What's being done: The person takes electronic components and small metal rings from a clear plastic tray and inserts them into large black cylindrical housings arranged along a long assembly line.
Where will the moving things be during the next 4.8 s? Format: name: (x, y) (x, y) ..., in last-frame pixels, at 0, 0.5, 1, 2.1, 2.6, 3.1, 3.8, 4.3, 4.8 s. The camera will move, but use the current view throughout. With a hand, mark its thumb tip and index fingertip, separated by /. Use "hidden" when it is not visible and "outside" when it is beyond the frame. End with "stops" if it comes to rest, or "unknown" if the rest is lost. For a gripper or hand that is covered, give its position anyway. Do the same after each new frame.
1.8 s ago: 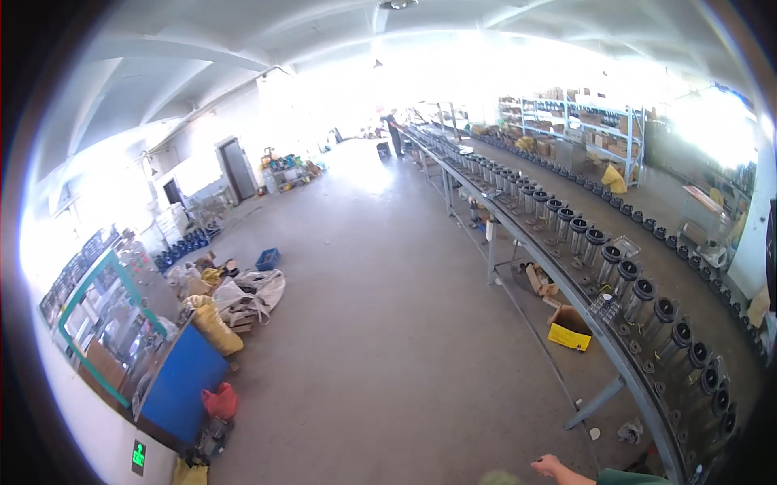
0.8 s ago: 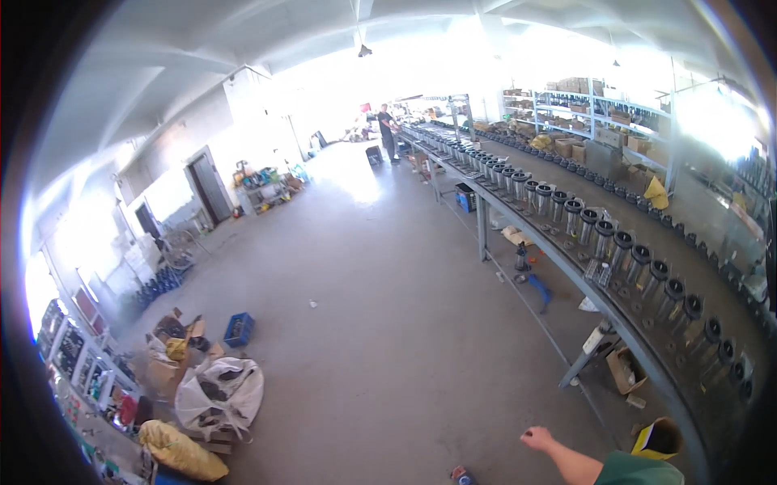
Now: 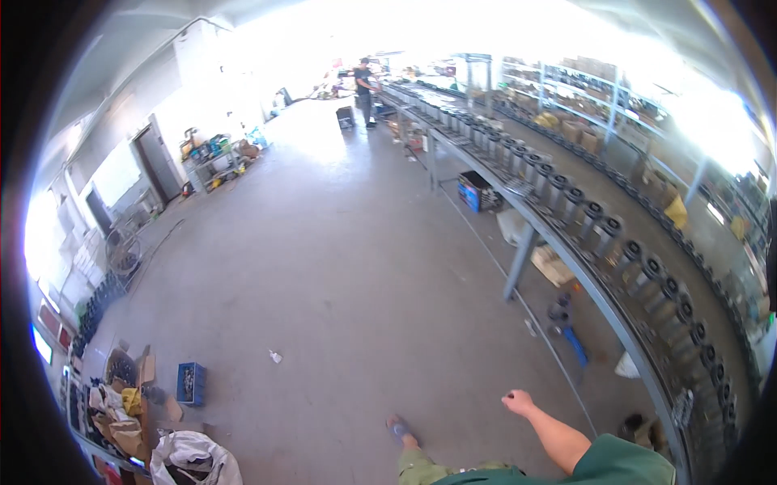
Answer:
left hand: outside (307, 317)/(305, 320) (310, 271)/(311, 275) (308, 169)/(309, 171) (307, 147)/(306, 149) (313, 135)/(313, 136) (313, 115)/(313, 117) (318, 115)/(318, 117) (327, 108)/(327, 109)
right hand: (504, 399)/(508, 399) (448, 335)/(454, 342) (395, 227)/(401, 230) (355, 147)/(359, 150) (352, 140)/(354, 143) (353, 130)/(354, 132) (345, 117)/(346, 118) (342, 107)/(343, 107) (339, 121)/(340, 121)

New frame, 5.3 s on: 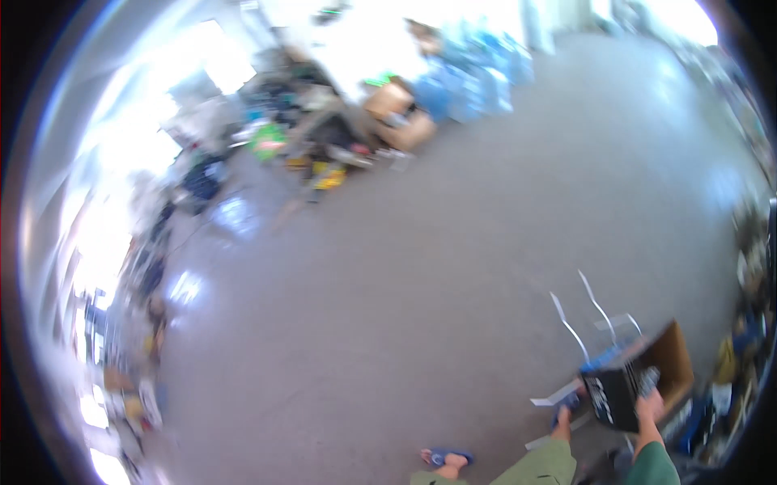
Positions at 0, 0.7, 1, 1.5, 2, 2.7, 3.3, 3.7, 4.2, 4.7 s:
clear plastic tray of metal parts: (648, 381) (247, 420) (200, 476) outside (156, 474) outside outside outside outside outside
clear plastic tray lid: (648, 380) (246, 420) (200, 476) outside (156, 474) outside outside outside outside outside
left hand: outside outside outside outside (158, 482)/(159, 479) outside outside outside outside outside
right hand: (644, 400)/(652, 390) (249, 425)/(251, 418) (200, 475)/(204, 472) (171, 482)/(176, 483) (153, 469)/(155, 470) (150, 484)/(151, 484) outside outside stops

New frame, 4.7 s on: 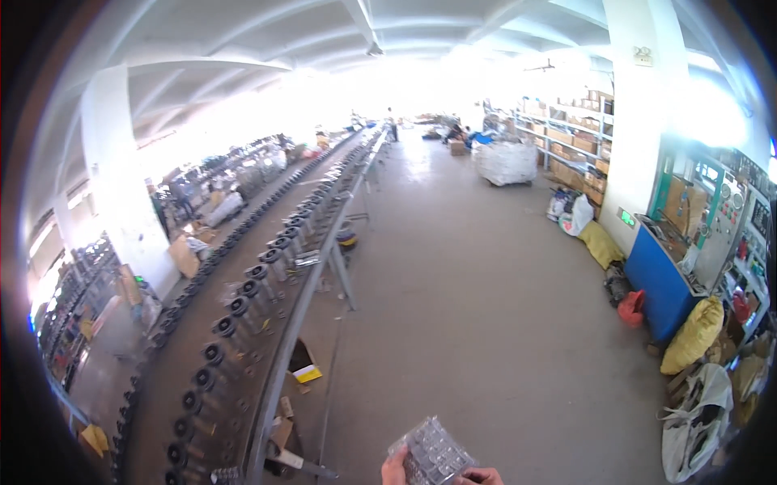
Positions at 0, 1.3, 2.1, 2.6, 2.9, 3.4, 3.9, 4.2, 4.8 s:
clear plastic tray of metal parts: (432, 455) (405, 183) (389, 161) (395, 141) (392, 134) (396, 130) (391, 129) (395, 131) (403, 126)
clear plastic tray lid: (432, 453) (405, 183) (389, 161) (395, 141) (392, 134) (396, 130) (391, 129) (395, 131) (403, 126)
left hand: (402, 448)/(414, 445) (397, 181)/(400, 184) (382, 160)/(385, 161) (392, 139)/(394, 141) (392, 133)/(392, 135) (393, 128)/(394, 129) (389, 128)/(389, 129) (390, 130)/(392, 131) (400, 126)/(401, 127)
right hand: (456, 479)/(456, 484) (405, 187)/(404, 188) (402, 149)/(401, 151) (411, 112)/(410, 116) (410, 109)/(408, 112) (407, 108)/(405, 110) (407, 106)/(404, 108) (404, 126)/(404, 127) (406, 126)/(405, 127)

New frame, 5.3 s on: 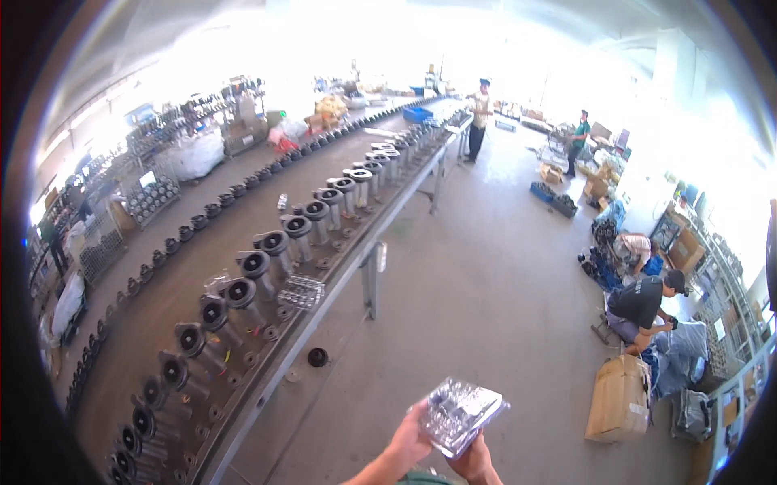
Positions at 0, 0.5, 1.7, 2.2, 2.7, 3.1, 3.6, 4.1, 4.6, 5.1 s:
clear plastic tray of metal parts: (459, 416) (490, 255) (445, 162) (427, 165) (425, 164) (424, 157) stops
clear plastic tray lid: (459, 415) (486, 275) (443, 175) (426, 177) (423, 176) (422, 170) stops
left hand: (425, 407)/(439, 405) (468, 245)/(474, 250) (436, 162)/(437, 163) (424, 160)/(421, 161) (421, 163)/(415, 166) (436, 157)/(432, 154) (432, 155)/(430, 152) (433, 168)/(428, 167) (431, 162)/(429, 162) (431, 159)/(428, 159)
right hand: (481, 429)/(453, 415) (513, 252)/(485, 253) (457, 163)/(457, 166) (439, 168)/(438, 170) (436, 167)/(437, 170) (434, 162)/(436, 165) (431, 156)/(430, 158) (432, 166)/(431, 169) (437, 168)/(438, 170) (431, 165)/(425, 162)

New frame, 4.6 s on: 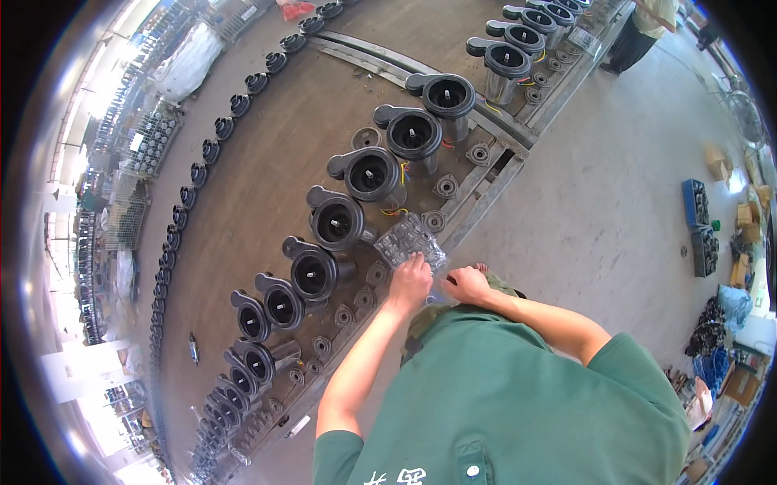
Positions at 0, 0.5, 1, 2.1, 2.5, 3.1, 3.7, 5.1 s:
clear plastic tray lid: (410, 244) (408, 241) (407, 241) (400, 239) (379, 263) (273, 243) (282, 214) (282, 214)
left hand: (429, 274)/(424, 266) (427, 271)/(422, 262) (428, 272)/(422, 263) (402, 267)/(396, 271) (372, 292)/(369, 293) (261, 298)/(271, 294) (401, 292)/(407, 295) (343, 282)/(362, 269)
right hand: (444, 285)/(448, 285) (423, 288)/(410, 266) (415, 280)/(404, 252) (399, 260)/(391, 238) (398, 260)/(391, 237) (413, 260)/(412, 232) (419, 260)/(429, 252) (372, 289)/(354, 273)

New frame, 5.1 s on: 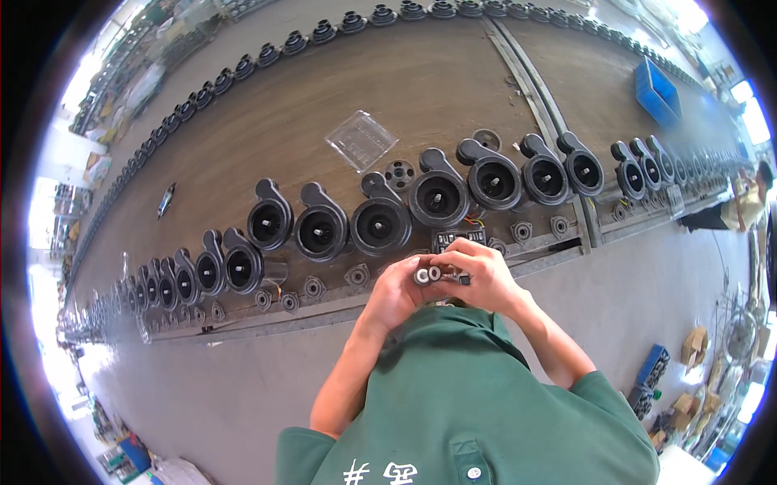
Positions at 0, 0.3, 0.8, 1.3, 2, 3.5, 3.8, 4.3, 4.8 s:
small metal sleeve ring: (435, 273) (444, 208) (433, 202) (433, 202) (433, 202) (433, 202) (433, 202) (433, 202) hidden
small metal sleeve ring: (422, 276) (411, 272) (404, 276) (390, 238) (368, 229) stops
small metal sleeve ring: hidden hidden hidden (381, 280) (330, 289) hidden hidden hidden hidden
small metal sleeve ring: hidden hidden hidden hidden hidden (276, 244) (270, 222) stops
small metal sleeve ring: hidden hidden hidden hidden hidden (266, 298) (247, 298) hidden hidden
left hand: (415, 258)/(440, 258) (403, 263)/(423, 251) (390, 262)/(413, 252) (369, 265)/(390, 259) (320, 267)/(345, 268) (268, 301)/(271, 283) (252, 306)/(253, 285) (246, 271)/(253, 269) (249, 266)/(253, 260)
right hand: (442, 283)/(437, 260) (446, 219)/(451, 204) (428, 255)/(424, 233) (393, 246)/(391, 230) (340, 300)/(332, 277) (282, 252)/(279, 238) (274, 226)/(275, 213) (296, 257)/(298, 248) (434, 291)/(439, 288)

